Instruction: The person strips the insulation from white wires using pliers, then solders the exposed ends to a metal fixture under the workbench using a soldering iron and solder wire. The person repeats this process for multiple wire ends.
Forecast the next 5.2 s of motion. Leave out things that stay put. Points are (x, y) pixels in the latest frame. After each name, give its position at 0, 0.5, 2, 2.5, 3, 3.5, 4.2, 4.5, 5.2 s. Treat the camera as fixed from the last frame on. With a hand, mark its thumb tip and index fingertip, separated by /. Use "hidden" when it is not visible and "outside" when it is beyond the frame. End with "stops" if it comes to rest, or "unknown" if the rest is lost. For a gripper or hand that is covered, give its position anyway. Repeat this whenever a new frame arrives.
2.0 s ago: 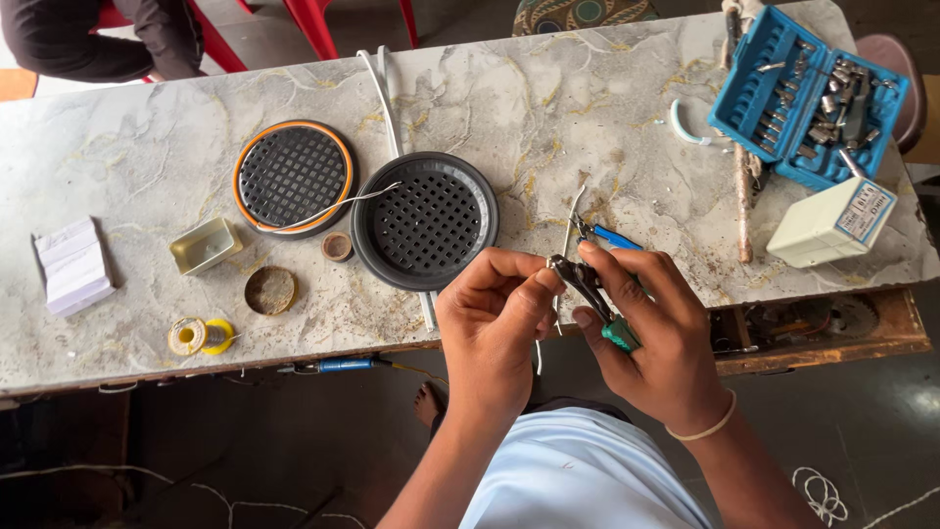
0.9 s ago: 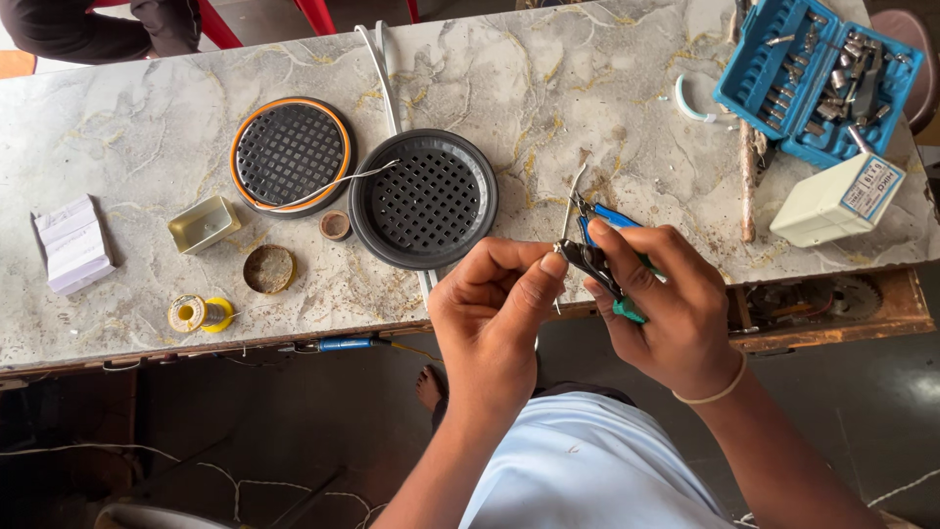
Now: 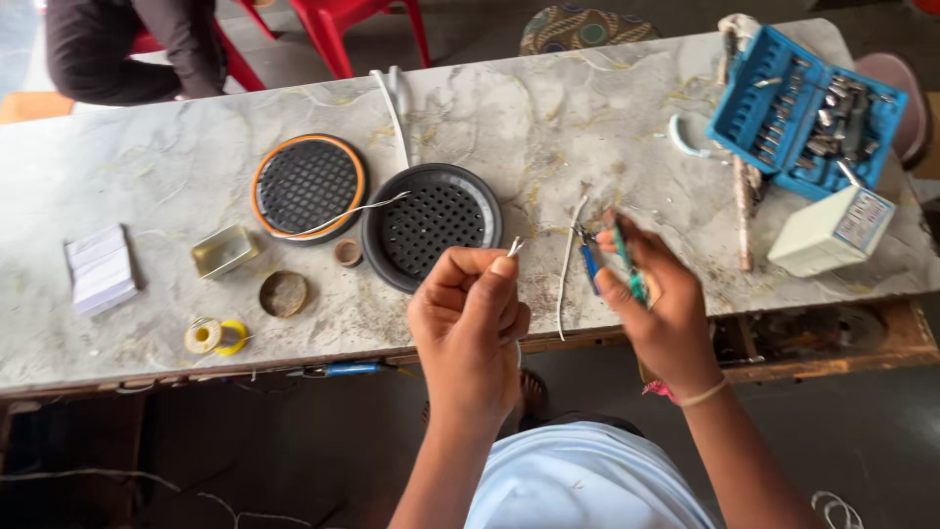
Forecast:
green-handled wire stripper pliers: (626, 259) (595, 230) (599, 218) stops
short white wire: (513, 250) (501, 254) (458, 250) (459, 288) (446, 275) (357, 278) (265, 365) (245, 384) (244, 351)
left hand: (501, 267)/(503, 275) (491, 265)/(498, 262) (449, 262)/(457, 266) (469, 281)/(470, 284) (441, 288)/(450, 296) (346, 289)/(358, 295) (221, 297)/(228, 295) (255, 285)/(257, 283) (276, 270)/(278, 266)
right hand: (596, 272)/(601, 232) (567, 245)/(591, 205) (488, 263)/(488, 241) (503, 269)/(504, 281) (453, 279)/(456, 271) (374, 292)/(373, 265) (281, 277)/(274, 288) (330, 282)/(329, 294) (391, 297)/(387, 305)

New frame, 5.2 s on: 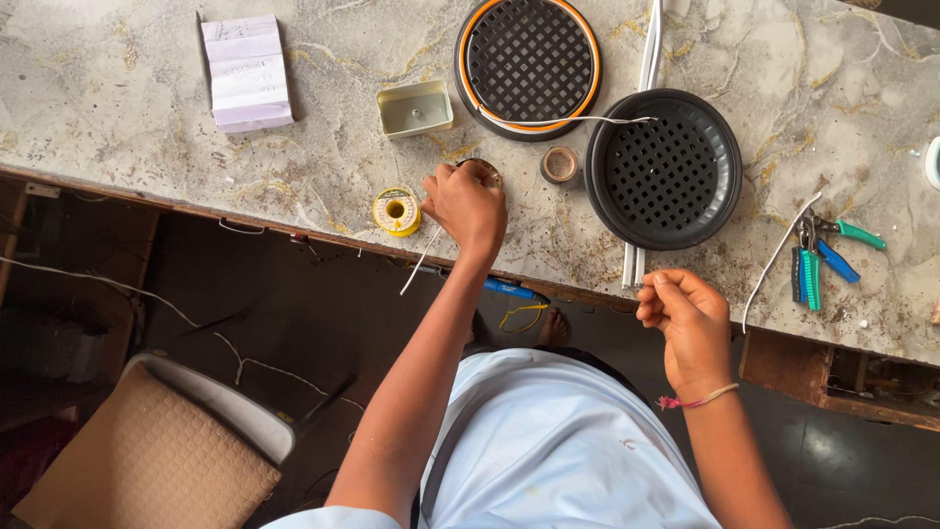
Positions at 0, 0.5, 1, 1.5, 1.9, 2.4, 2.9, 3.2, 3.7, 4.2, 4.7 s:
short white wire: (420, 262) (416, 258) (422, 260) (552, 304) (535, 336) (424, 341) (421, 335) (431, 317) (418, 312) (426, 326) (428, 323)
blue soldering iron: (496, 285) (496, 285) (496, 285) (496, 285) (496, 285) (486, 279) (538, 296) (663, 303) (580, 240) (571, 240) (565, 237)
left hand: (483, 181)/(486, 176) (483, 186)/(489, 178) (489, 183)/(488, 174) (551, 243)/(546, 242) (523, 272)/(518, 270) (416, 280)/(412, 282) (415, 273)/(413, 269) (417, 256)/(420, 251) (403, 247)/(405, 246) (426, 248)/(428, 247) (437, 243)/(439, 243)
right hand: (660, 277)/(646, 282) (658, 272)/(646, 277) (670, 274)/(658, 278) (694, 283)/(683, 286) (649, 249)/(640, 252) (502, 280)/(502, 288) (559, 300)/(555, 298) (694, 306)/(688, 300) (590, 232)/(591, 231) (587, 232)/(587, 235) (580, 231)/(580, 229)

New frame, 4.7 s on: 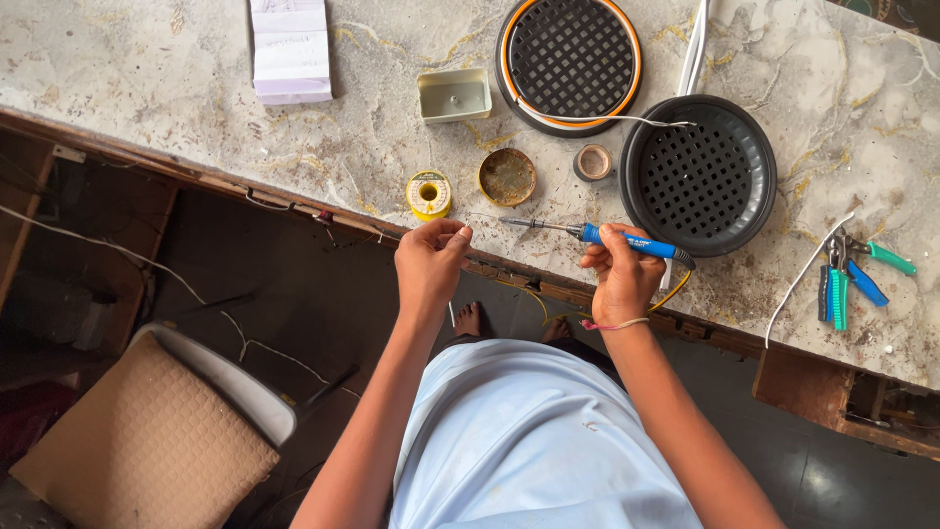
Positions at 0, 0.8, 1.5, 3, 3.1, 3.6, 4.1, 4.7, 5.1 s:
short white wire: (451, 307) (460, 304) (610, 331) (635, 279) (634, 277) (641, 284) (642, 291) (773, 366) (808, 396)
blue soldering iron: (593, 234) (590, 235) (770, 305) (732, 304) (729, 305) (730, 315) (747, 313) (817, 317) (832, 337)
left hand: (467, 229)/(468, 229) (474, 229)/(471, 233) (645, 265)/(639, 265) (636, 280)/(635, 279) (636, 280)/(635, 280) (643, 285)/(639, 288) (643, 295)/(641, 301) (769, 371)/(765, 375) (794, 395)/(789, 400)
right hand: (608, 229)/(608, 227) (605, 231)/(606, 230) (799, 310)/(795, 312) (751, 312)/(747, 313) (749, 312)/(746, 312) (748, 317)/(752, 312) (771, 313)/(770, 310) (804, 384)/(848, 359) (820, 407)/(869, 379)

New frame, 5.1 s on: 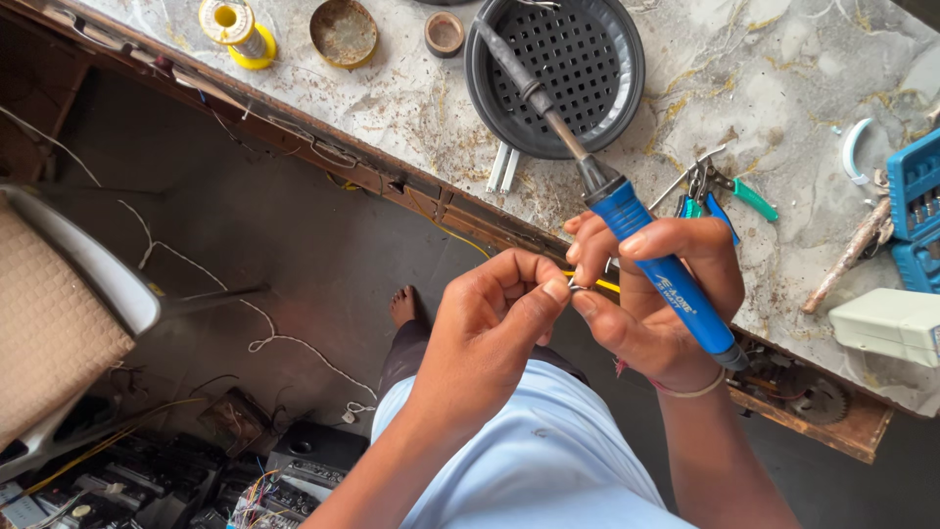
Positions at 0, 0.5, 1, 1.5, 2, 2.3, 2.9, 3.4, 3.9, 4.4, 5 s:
short white wire: (573, 285) (573, 290) (581, 292) (571, 299) (598, 316) (591, 311) (592, 303) (494, 210) (493, 307) (503, 188) (503, 186)
blue soldering iron: (614, 200) (603, 213) (623, 208) (655, 212) (655, 231) (664, 228) (664, 202) (622, 189) (607, 246) (577, 229) (573, 222)
left hand: (561, 285)/(562, 298) (556, 296)/(551, 291) (569, 291)/(561, 292) (579, 309)/(575, 293) (581, 298)/(577, 300) (577, 313)/(589, 296) (585, 311)/(589, 311) (494, 213)/(498, 208) (505, 199)/(508, 203) (504, 192)/(504, 198) (505, 189)/(506, 198)
right hand: (582, 299)/(636, 253) (582, 300)/(622, 234) (583, 303)/(641, 236) (612, 309)/(684, 241) (612, 326)/(687, 251) (614, 323)/(686, 254) (603, 312)/(690, 228) (635, 231)/(634, 179) (608, 256)/(612, 227) (571, 229)/(575, 208) (568, 222)/(570, 202)

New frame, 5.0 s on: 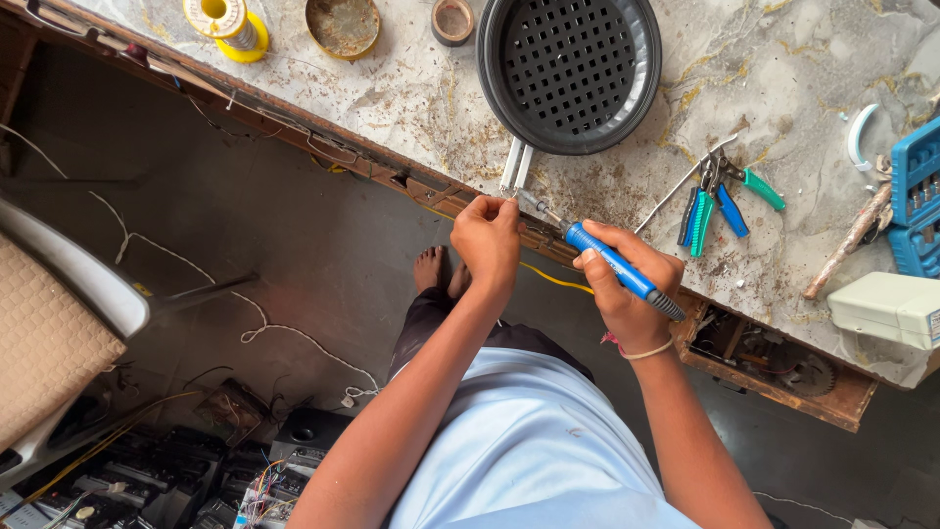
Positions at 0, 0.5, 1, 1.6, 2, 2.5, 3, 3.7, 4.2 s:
short white wire: (508, 195) (509, 195) (512, 195) (511, 195) (514, 199) (512, 200) (511, 198) (462, 288) (464, 289)
blue soldering iron: (592, 247) (591, 246) (595, 249) (617, 255) (630, 255) (638, 253) (639, 251) stops
right hand: (588, 248)/(589, 224) (588, 248)/(589, 224) (594, 251)/(594, 226) (616, 256)/(614, 232) (631, 256)/(628, 232) (642, 257)/(637, 232) (645, 255)/(639, 230) (641, 251)/(636, 226) (641, 250)/(636, 223)

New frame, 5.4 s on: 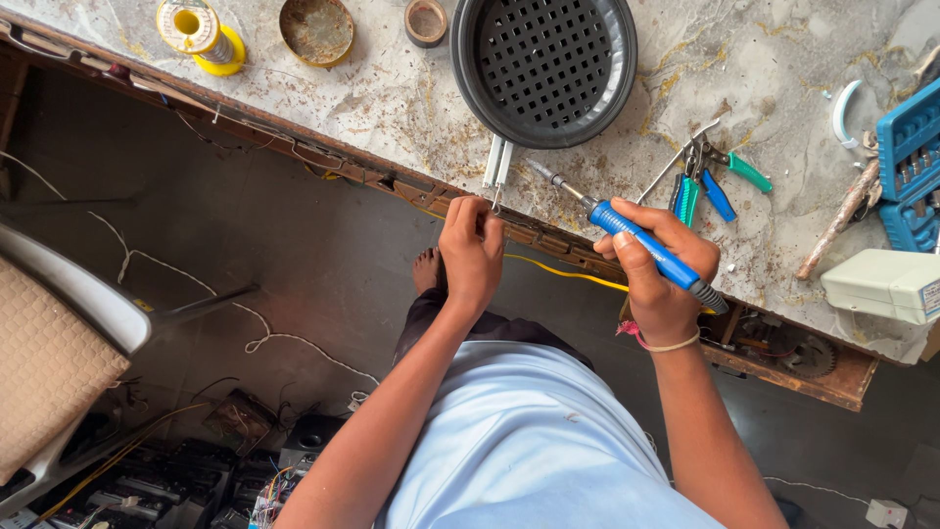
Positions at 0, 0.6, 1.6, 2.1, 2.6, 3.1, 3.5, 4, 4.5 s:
left hand: (490, 212)/(489, 209) (491, 189)/(486, 190) (501, 197)/(494, 196) (504, 205)/(498, 199) (507, 195)/(494, 197) (497, 188)/(491, 188) (496, 192)/(491, 196) (496, 196)/(491, 202) (495, 195)/(491, 205)

